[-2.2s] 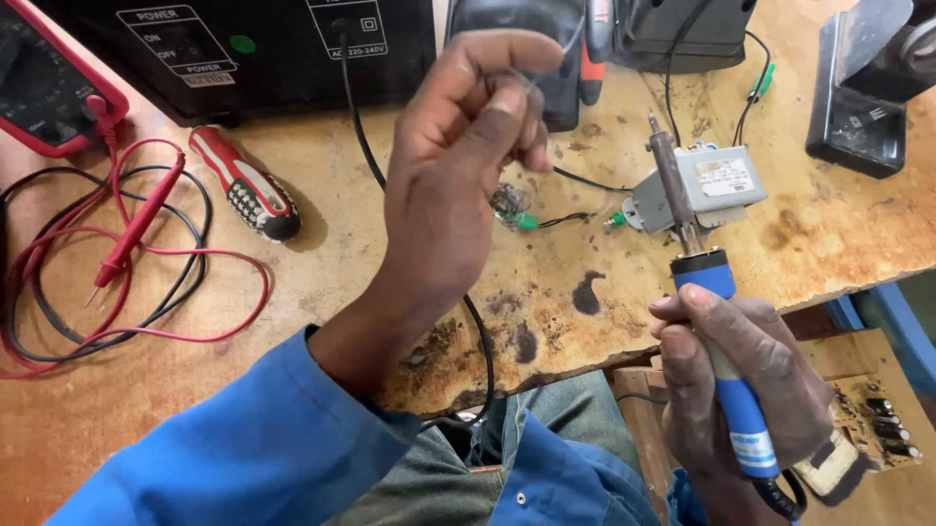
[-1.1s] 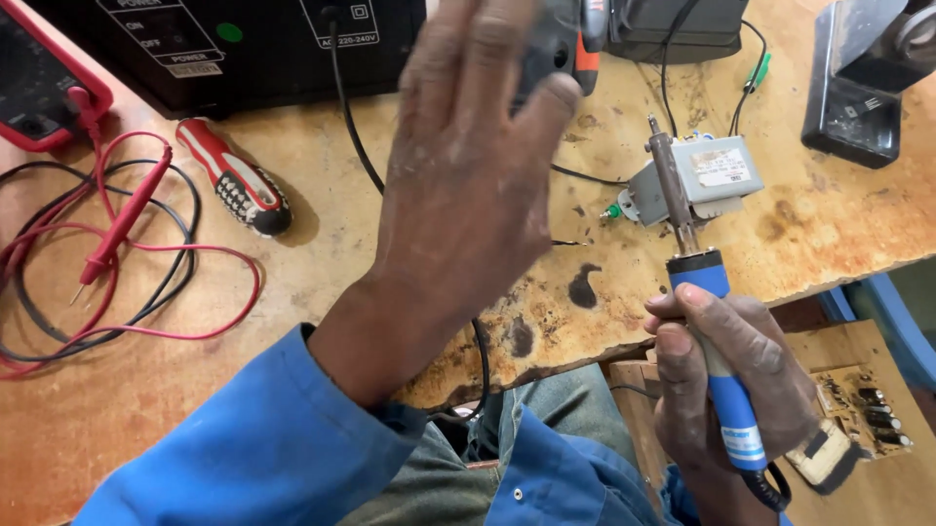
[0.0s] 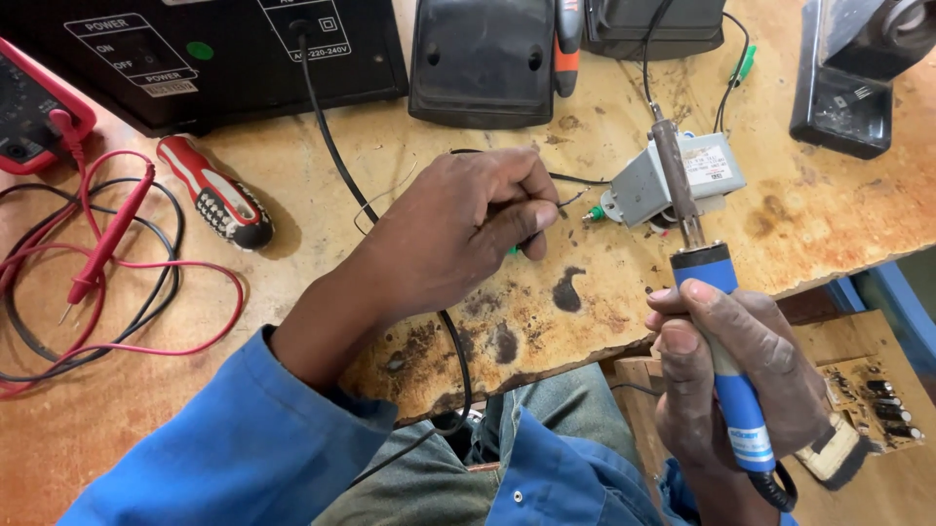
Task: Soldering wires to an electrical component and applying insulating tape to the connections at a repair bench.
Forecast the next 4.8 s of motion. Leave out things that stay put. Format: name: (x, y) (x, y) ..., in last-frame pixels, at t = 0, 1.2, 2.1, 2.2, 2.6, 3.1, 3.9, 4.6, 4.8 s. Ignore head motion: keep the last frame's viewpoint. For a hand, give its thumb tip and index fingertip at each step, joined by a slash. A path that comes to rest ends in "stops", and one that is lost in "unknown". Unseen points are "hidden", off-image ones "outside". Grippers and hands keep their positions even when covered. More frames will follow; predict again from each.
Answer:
blue soldering iron: (706, 276) (698, 157) (687, 330) (685, 333) (676, 335) stops
bundle of solder wire: (366, 212) (395, 215) (390, 231) (388, 234) (393, 226) (446, 179) stops
black cable with green plugs: (515, 245) (499, 244) (541, 228) stops
left hand: (560, 205)/(542, 227) (583, 246)/(558, 249) (564, 229)/(561, 233) (566, 230)/(559, 232) (572, 227)/(563, 224) (569, 224)/(558, 230) (569, 223)/(556, 234) (565, 226)/(558, 234) (562, 222)/(557, 230)
right hand: (677, 329)/(695, 290) (608, 223)/(687, 170) (691, 365)/(715, 308) (691, 371)/(718, 314) (686, 364)/(706, 312) (682, 363)/(705, 312) (677, 362)/(703, 310) (681, 361)/(706, 315) (685, 362)/(711, 316)

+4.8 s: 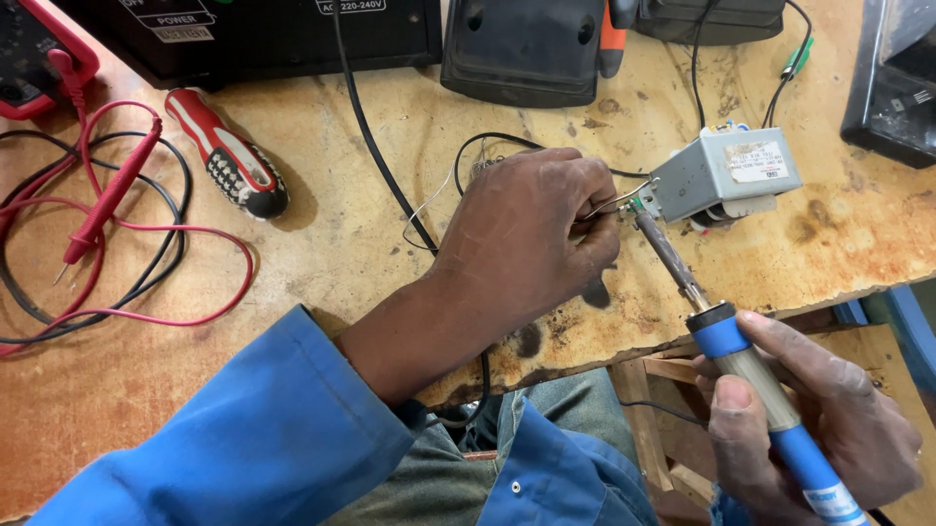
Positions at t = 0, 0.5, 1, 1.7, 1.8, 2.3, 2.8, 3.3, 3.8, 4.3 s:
blue soldering iron: (721, 338) (724, 338) (723, 335) (718, 326) (721, 325) (724, 328) (723, 334) (733, 353) (746, 394) (769, 413)
bundle of solder wire: (484, 161) (484, 161) (485, 160) (491, 162) (491, 163) (436, 201) stops
right hand: (730, 371)/(760, 323) (730, 373)/(756, 323) (723, 368)/(757, 310) (712, 355)/(748, 297) (714, 352)/(749, 297) (721, 351)/(750, 296) (722, 353)/(748, 299) (724, 362)/(749, 302) (736, 386)/(760, 326) (754, 404)/(787, 336)

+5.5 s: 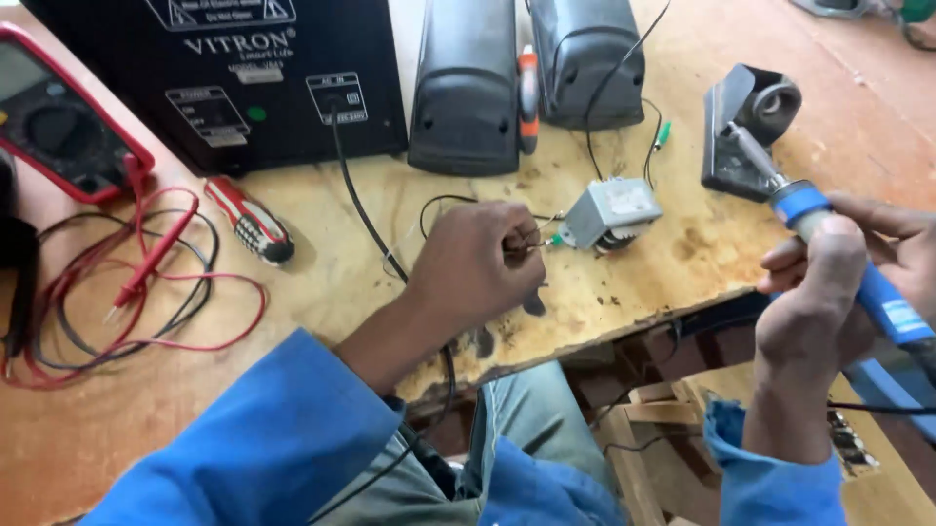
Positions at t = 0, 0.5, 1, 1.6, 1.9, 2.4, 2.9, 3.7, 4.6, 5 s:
blue soldering iron: (803, 209) (808, 163) (779, 131) stops
bundle of solder wire: (392, 254) (395, 252) (394, 253) (399, 247) (399, 250) (438, 223) (441, 221) (440, 220) (383, 264) (382, 261)
black cable with green plugs: (524, 247) (503, 252) (505, 256) (518, 242) (519, 230) (535, 236) (536, 237) (523, 239) (517, 238) (514, 238)
grey metal transformer: (610, 212) (610, 212) (610, 212) (615, 210) (629, 204) (607, 213) (598, 207) stops
left hand: (530, 253)/(524, 258) (530, 254)/(528, 246) (528, 252)/(528, 250) (528, 243)/(531, 244) (533, 232)/(525, 247) (535, 239)/(525, 251) (535, 243)/(519, 258) (540, 243)/(533, 238) (510, 235)/(515, 239) (507, 243)/(510, 248)
right hand: (834, 211)/(807, 194) (834, 160)/(835, 167) (749, 160)/(718, 169) (578, 231)/(629, 174) (619, 213)/(648, 175) (575, 234)/(625, 179) (566, 232)/(614, 168) (562, 230)/(603, 164) stops

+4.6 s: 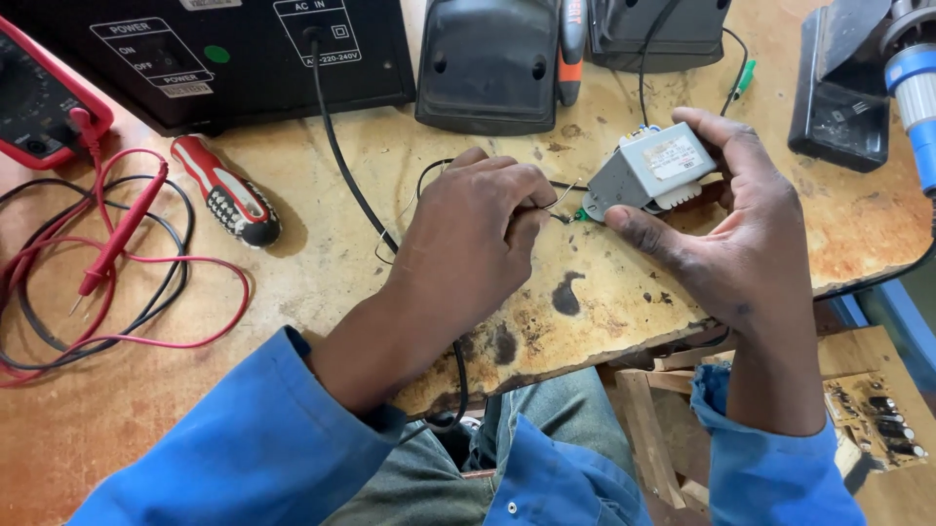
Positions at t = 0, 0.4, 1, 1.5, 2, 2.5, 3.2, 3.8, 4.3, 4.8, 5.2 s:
blue soldering iron: (914, 70) (914, 70) (914, 70) (914, 70) (914, 70) (914, 70) outside (841, 304) (697, 317) (683, 312) (676, 313)
bundle of solder wire: (385, 241) (383, 236) (452, 221) (427, 219) (705, 205) (470, 224) (507, 227) (435, 248) (429, 252) stops
black cable with green plugs: (550, 215) (546, 215) (431, 224) stops
left hand: (540, 209)/(547, 213) (536, 218)/(540, 225) (417, 119)/(418, 121) (339, 124)/(362, 132) (558, 166)/(571, 154) (628, 254)/(619, 252) (662, 243)/(655, 247) (566, 245)/(555, 251) (560, 245)/(554, 243) stops
right hand: (611, 214)/(672, 118) (611, 216)/(675, 117) (627, 218)/(700, 106) (644, 208)/(721, 96) (773, 219)/(743, 188) (834, 203)/(819, 206) outside (911, 293)/(803, 351) (706, 338)/(694, 348) (691, 333)/(720, 294) (678, 333)/(709, 293)

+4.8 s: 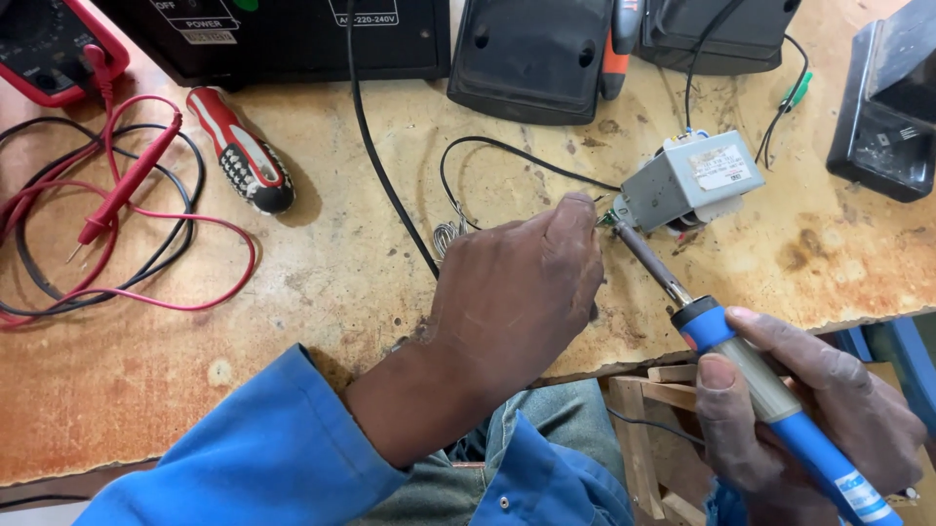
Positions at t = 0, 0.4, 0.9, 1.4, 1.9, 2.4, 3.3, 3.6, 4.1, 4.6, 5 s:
bundle of solder wire: (448, 235) (446, 235) (447, 236) (446, 236) (447, 236) (447, 236) (448, 235) (447, 234) (449, 234) (473, 165) (498, 95)
left hand: (587, 249)/(576, 243) (586, 248)/(576, 242) (586, 249)/(578, 238) (581, 242)/(576, 239) (587, 244)/(576, 242) (582, 243)/(575, 243) (585, 240)/(577, 244) (584, 237)/(575, 247) (588, 231)/(578, 246) (567, 161)/(559, 177) (507, 89)/(488, 114)
right hand: (718, 351)/(753, 313) (704, 349)/(742, 311) (713, 360)/(680, 376) (702, 351)/(735, 330) (702, 356)/(741, 321) (698, 358)/(737, 316) (700, 363)/(741, 321) (697, 360)/(739, 321) (709, 372)/(730, 353) (720, 358)/(765, 321) (726, 352)/(775, 310)

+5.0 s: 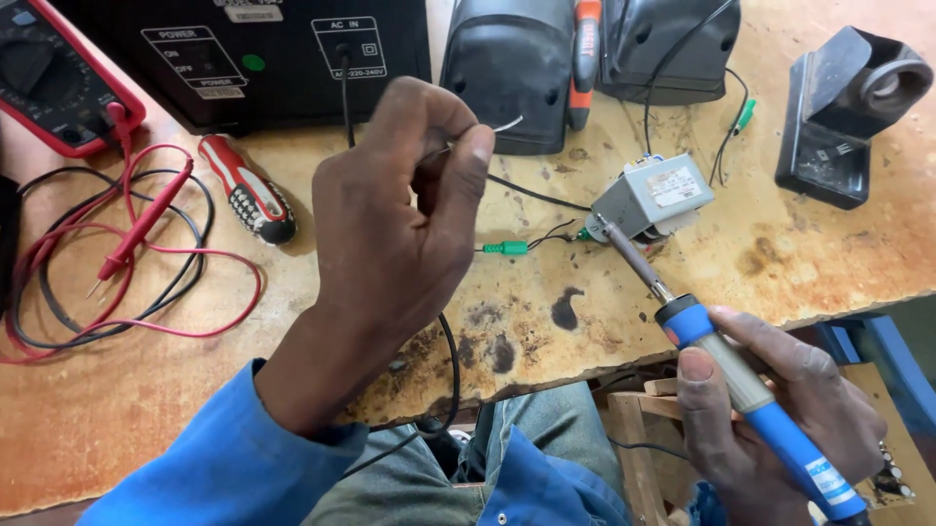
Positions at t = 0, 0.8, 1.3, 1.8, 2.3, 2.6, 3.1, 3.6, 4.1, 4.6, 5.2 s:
blue soldering iron: (687, 324) (907, 259) outside (903, 115) stops
bundle of solder wire: (475, 134) (397, 163) (360, 176) stops
black cable with green plugs: (507, 248) (507, 248) (507, 248) (507, 248) (507, 248) (507, 248) (583, 230) (576, 239) (580, 237) (590, 238) (591, 236)
orange-handled cutting pliers: (584, 58) (584, 58) (623, 37) (689, 0) outside (865, 109) (723, 238) (694, 275) (662, 298) (664, 290) (663, 288)
left hand: (479, 132)/(465, 152) (483, 122)/(516, 100) (589, 85)/(601, 48) outside outside (927, 198)/(862, 180) (578, 220)/(552, 226) (566, 210)/(559, 230) (572, 211)/(567, 231) (583, 209)/(603, 207) (586, 210)/(604, 210)
right hand: (691, 349)/(731, 309) (917, 285)/(921, 257) outside (864, 163)/(837, 181) outside/(823, 69) (837, 123)/(829, 185) (782, 224)/(654, 211) (679, 320)/(660, 291) (647, 340)/(646, 325) (643, 328)/(650, 333) (644, 328)/(649, 342)

